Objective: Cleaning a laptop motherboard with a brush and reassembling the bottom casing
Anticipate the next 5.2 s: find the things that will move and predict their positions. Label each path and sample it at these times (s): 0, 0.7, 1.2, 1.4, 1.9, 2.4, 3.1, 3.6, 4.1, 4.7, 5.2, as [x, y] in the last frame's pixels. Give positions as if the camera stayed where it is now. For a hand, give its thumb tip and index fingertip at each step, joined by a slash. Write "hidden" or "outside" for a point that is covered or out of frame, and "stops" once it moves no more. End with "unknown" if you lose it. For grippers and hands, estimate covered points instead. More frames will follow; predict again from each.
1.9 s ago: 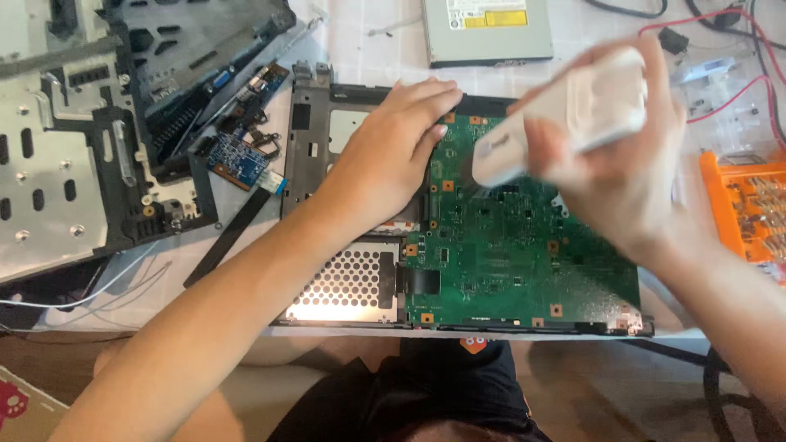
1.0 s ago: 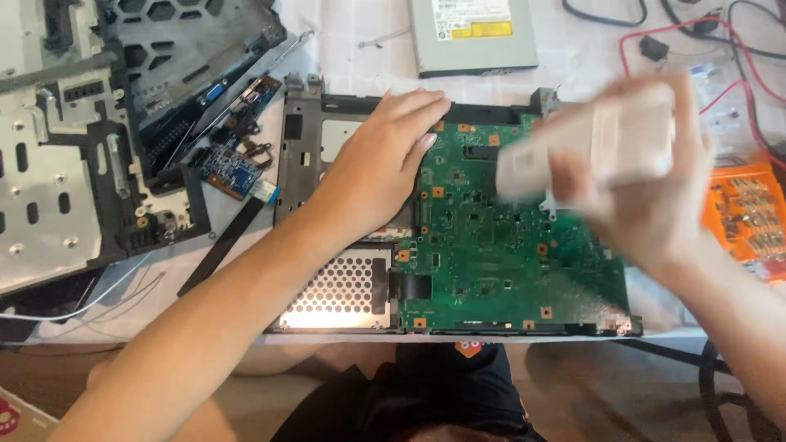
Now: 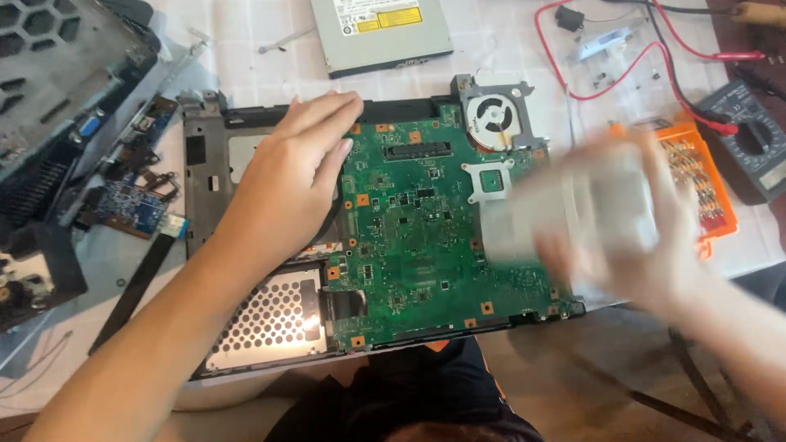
white cleaning brush: [567, 215] [566, 210] [554, 264] [569, 251] [592, 305] [581, 298] [495, 293] [536, 255] [590, 242] [568, 208] [519, 168]
right hand: [631, 162]/[575, 160] [552, 228]/[566, 190] [522, 286]/[497, 234] [520, 274]/[516, 231] [556, 325]/[519, 270] [598, 326]/[536, 272] [464, 334]/[443, 272] [496, 280]/[504, 221] [580, 250]/[580, 214] [524, 240]/[576, 159] [502, 221]/[522, 149]

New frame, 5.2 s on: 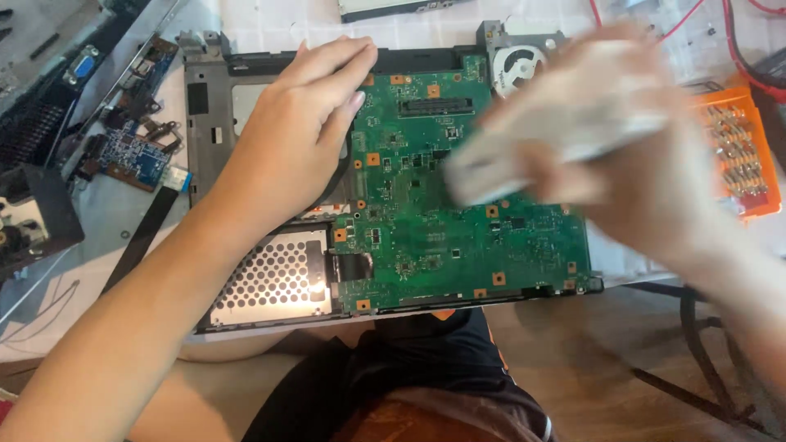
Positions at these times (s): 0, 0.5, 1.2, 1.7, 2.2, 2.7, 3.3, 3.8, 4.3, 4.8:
white cleaning brush: [553, 123] [527, 101] [576, 64] [598, 37] outside outside [494, 51] [464, 66] [683, 90] [365, 157]
left hand: [354, 95]/[374, 44] [358, 94]/[378, 42] [353, 97]/[375, 45] [322, 111]/[367, 47] [317, 98]/[348, 16] [331, 84]/outside [297, 69]/outside [308, 72]/outside [317, 74]/outside [321, 71]/outside
right hand: [528, 183]/[558, 101] [467, 154]/[509, 71] [585, 73]/[605, 36] [579, 37]/[604, 4] outside outside [464, 74]/[472, 25] [404, 133]/[458, 40] [640, 99]/[714, 62] [323, 204]/[353, 120]

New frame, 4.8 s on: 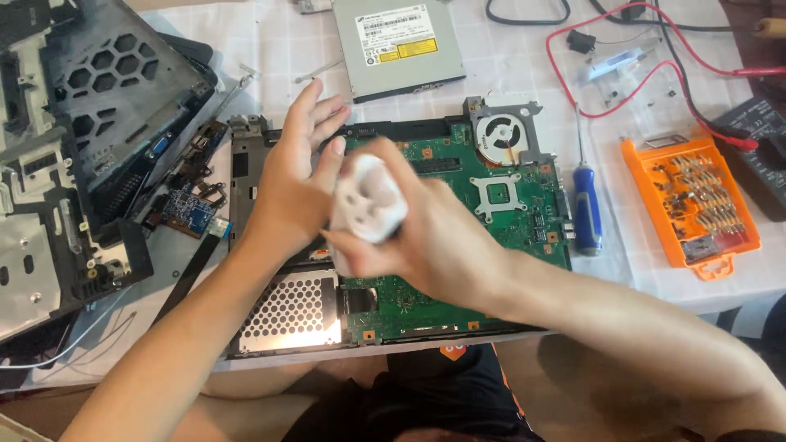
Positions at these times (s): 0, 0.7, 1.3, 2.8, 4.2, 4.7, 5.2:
white cleaning brush: [366, 206] [478, 199] [634, 204] [445, 293] [543, 327] [488, 133] [504, 274]
left hand: [336, 142]/[319, 83] [341, 145]/[322, 83] [342, 143]/[321, 83] [345, 144]/[322, 86] [351, 145]/[324, 88] stops
right hand: [333, 242]/[357, 179] [438, 230]/[478, 166] [612, 216]/[637, 230] [433, 294]/[414, 253] [538, 330]/[492, 270] [481, 169]/[459, 127] [521, 321]/[450, 227]

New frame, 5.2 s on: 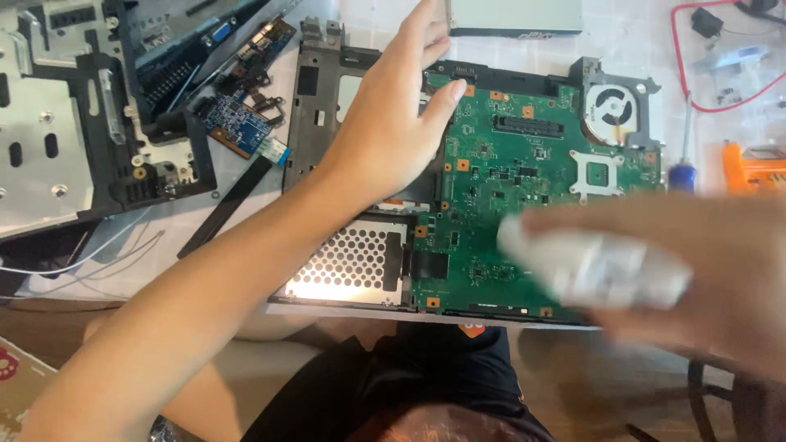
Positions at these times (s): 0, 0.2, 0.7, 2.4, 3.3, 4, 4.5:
white cleaning brush: [589, 264] [594, 256] [604, 89] [607, 250] [626, 319] [622, 135] [623, 162]
left hand: [456, 86]/outside [460, 88]/outside [462, 75]/[479, 60] [498, 78]/[492, 78] [482, 62]/[474, 39] [470, 61]/[468, 32] [475, 66]/[474, 38]
right hand: [596, 316]/[534, 202] [593, 318]/[532, 227] [601, 107]/[596, 58] [644, 296]/[600, 208] [623, 350]/[590, 264] [608, 170]/[625, 168] [588, 184]/[583, 156]

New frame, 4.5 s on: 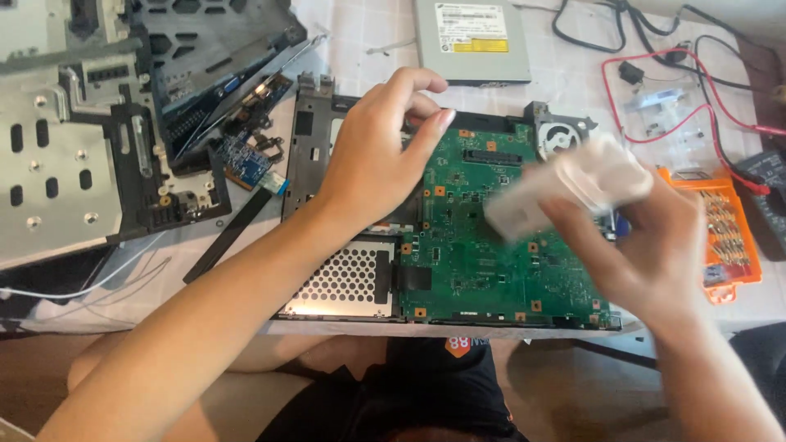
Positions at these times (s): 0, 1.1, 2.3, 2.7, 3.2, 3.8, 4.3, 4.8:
white cleaning brush: [567, 187] [655, 180] [678, 187] [521, 242] [504, 166] [525, 156] [596, 139] [678, 174]
left hand: [448, 115]/[445, 94] [455, 114]/[449, 90] [460, 115]/[455, 95] [455, 115]/[449, 95] [450, 117]/[444, 94] [450, 117]/[445, 92] [455, 116]/[446, 92] [465, 123]/[461, 98]
right hand: [543, 204]/[538, 183] [639, 171]/[631, 190] [660, 177]/[677, 220] [511, 254]/[524, 258] [485, 185]/[507, 186] [515, 162]/[515, 190] [571, 147]/[581, 170] [713, 163]/[688, 168]

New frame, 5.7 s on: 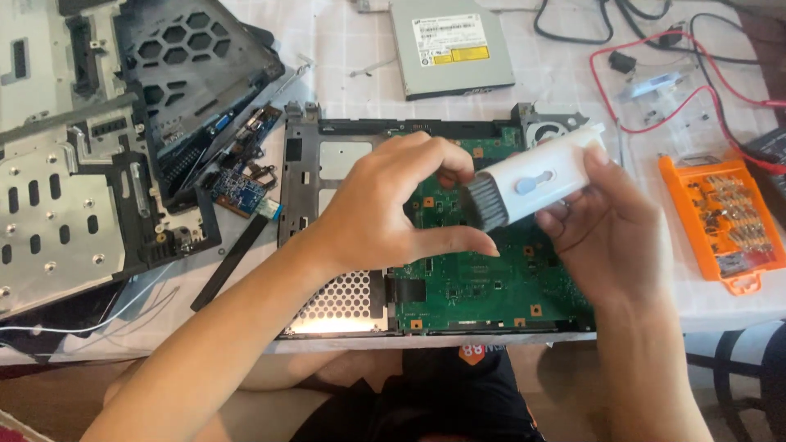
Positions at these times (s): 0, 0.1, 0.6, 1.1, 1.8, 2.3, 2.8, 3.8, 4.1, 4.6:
white cleaning brush: [540, 176] [539, 172] [542, 156] [614, 142] [505, 184] [488, 199] [537, 144] [489, 296] [493, 152] [443, 151]
left hand: [486, 254]/[474, 182] [483, 238]/[469, 170] [460, 184]/[457, 140] [417, 106]/[425, 86] [402, 89]/[416, 95] [401, 93]/[415, 96] [398, 95]/[409, 99] [390, 92]/[400, 98] [388, 93]/[394, 96] [386, 93]/[389, 94]
right hand: [592, 154]/[569, 155] [593, 155]/[569, 154] [585, 165]/[567, 170] [603, 156]/[617, 150] [483, 212]/[497, 222] [468, 219]/[476, 218] [505, 161]/[546, 174] [482, 327]/[466, 288] [482, 192]/[516, 193] [432, 186]/[464, 162]

